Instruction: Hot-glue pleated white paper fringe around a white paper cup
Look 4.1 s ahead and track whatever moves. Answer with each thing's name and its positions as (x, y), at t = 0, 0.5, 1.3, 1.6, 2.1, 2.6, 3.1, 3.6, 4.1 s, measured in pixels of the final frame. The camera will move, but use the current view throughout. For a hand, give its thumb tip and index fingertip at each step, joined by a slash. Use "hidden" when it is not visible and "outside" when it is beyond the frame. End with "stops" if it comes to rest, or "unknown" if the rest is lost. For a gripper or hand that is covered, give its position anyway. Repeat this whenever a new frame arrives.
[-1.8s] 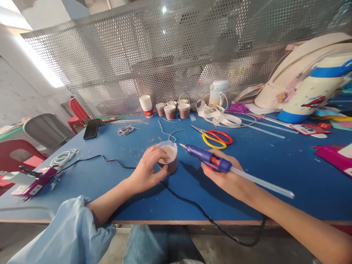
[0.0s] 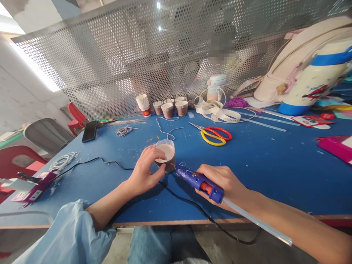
blue hot glue gun: (202, 183) (201, 182) (199, 145) stops
left hand: (162, 163)/(166, 163) (165, 160)/(166, 162) (166, 164)/(168, 166) (165, 165)/(169, 166) (163, 165)/(168, 166) (163, 165)/(170, 164) (167, 163)/(167, 162) (167, 161)/(167, 156) (166, 162)/(167, 153)
right hand: (199, 184)/(199, 182) (199, 182)/(199, 181) (196, 152)/(198, 155) (202, 154)/(204, 154) (189, 168)/(176, 165) (176, 160)/(174, 162) (176, 165)/(173, 164) (178, 170)/(175, 166) (180, 170)/(175, 166)

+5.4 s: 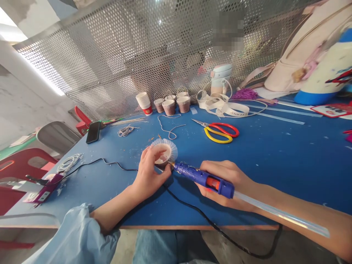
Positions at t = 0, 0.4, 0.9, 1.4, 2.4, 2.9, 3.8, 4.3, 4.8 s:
left hand: (166, 163)/(166, 151) (166, 164)/(166, 151) (165, 165)/(166, 151) (165, 165)/(166, 151) (164, 165)/(167, 151) (160, 166)/(163, 151) (161, 165)/(166, 166) (162, 165)/(168, 165) (162, 164)/(168, 164)

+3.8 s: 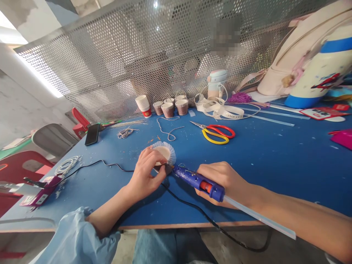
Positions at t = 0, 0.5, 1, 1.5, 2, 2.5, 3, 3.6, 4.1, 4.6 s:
blue hot glue gun: (201, 183) (198, 181) (199, 180) (198, 178) (195, 179) (196, 180) (197, 180) (194, 178) (207, 178) (203, 137)
right hand: (197, 186)/(204, 186) (197, 183)/(204, 185) (198, 184)/(204, 187) (196, 182)/(201, 184) (196, 182)/(204, 185) (196, 183)/(204, 186) (197, 183)/(206, 186) (195, 183)/(204, 184) (200, 182)/(205, 184) (194, 149)/(201, 155)

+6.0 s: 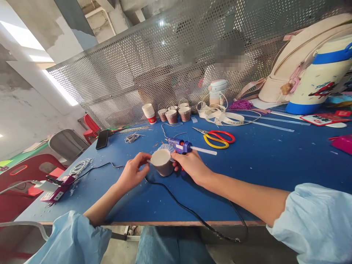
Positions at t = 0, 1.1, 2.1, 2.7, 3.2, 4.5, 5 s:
blue hot glue gun: (180, 146) (186, 135) (186, 146) (187, 150) (190, 144) stops
left hand: (147, 162)/(151, 160) (167, 162)/(171, 152) (166, 161)/(173, 158) (167, 161)/(171, 159) (166, 161)/(170, 160) (166, 163)/(171, 157) (166, 162)/(172, 161)
right hand: (172, 155)/(172, 157) (175, 143)/(176, 145) (176, 154)/(176, 156) (175, 159)/(175, 162) (184, 150)/(186, 153) (170, 163)/(172, 167) (170, 164)/(176, 169)

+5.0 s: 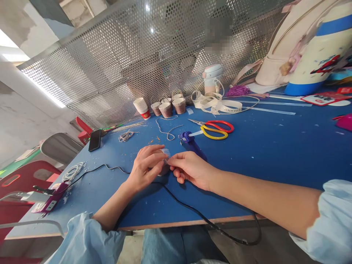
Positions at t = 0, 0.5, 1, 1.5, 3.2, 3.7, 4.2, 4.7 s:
blue hot glue gun: (186, 137) (186, 137) (186, 137) (186, 137) (187, 139) (200, 136) (197, 162) (192, 168)
left hand: (161, 160)/(168, 158) (161, 159)/(167, 159) (160, 160)/(166, 159) (160, 160)/(167, 159) (160, 158)/(167, 157) (161, 158)/(163, 155) (158, 159)/(159, 157) (156, 160)/(162, 162)
right hand: (166, 161)/(172, 166) (164, 161)/(171, 165) (168, 163)/(170, 164) (165, 161)/(172, 165) (182, 150)/(189, 146) (195, 146)/(197, 150) (193, 170)/(197, 172) (192, 174)/(195, 175)

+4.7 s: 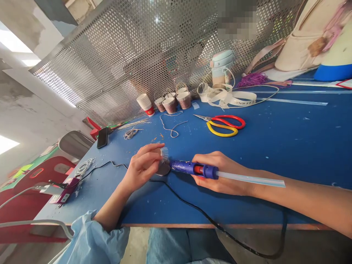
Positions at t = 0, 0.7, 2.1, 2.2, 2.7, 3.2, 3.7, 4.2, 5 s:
blue hot glue gun: (194, 169) (192, 167) (193, 166) (196, 167) (191, 166) (191, 164) (194, 162) stops
right hand: (195, 175)/(198, 176) (192, 173)/(200, 175) (194, 172)/(199, 175) (195, 173)/(199, 175) (191, 171)/(196, 174) stops

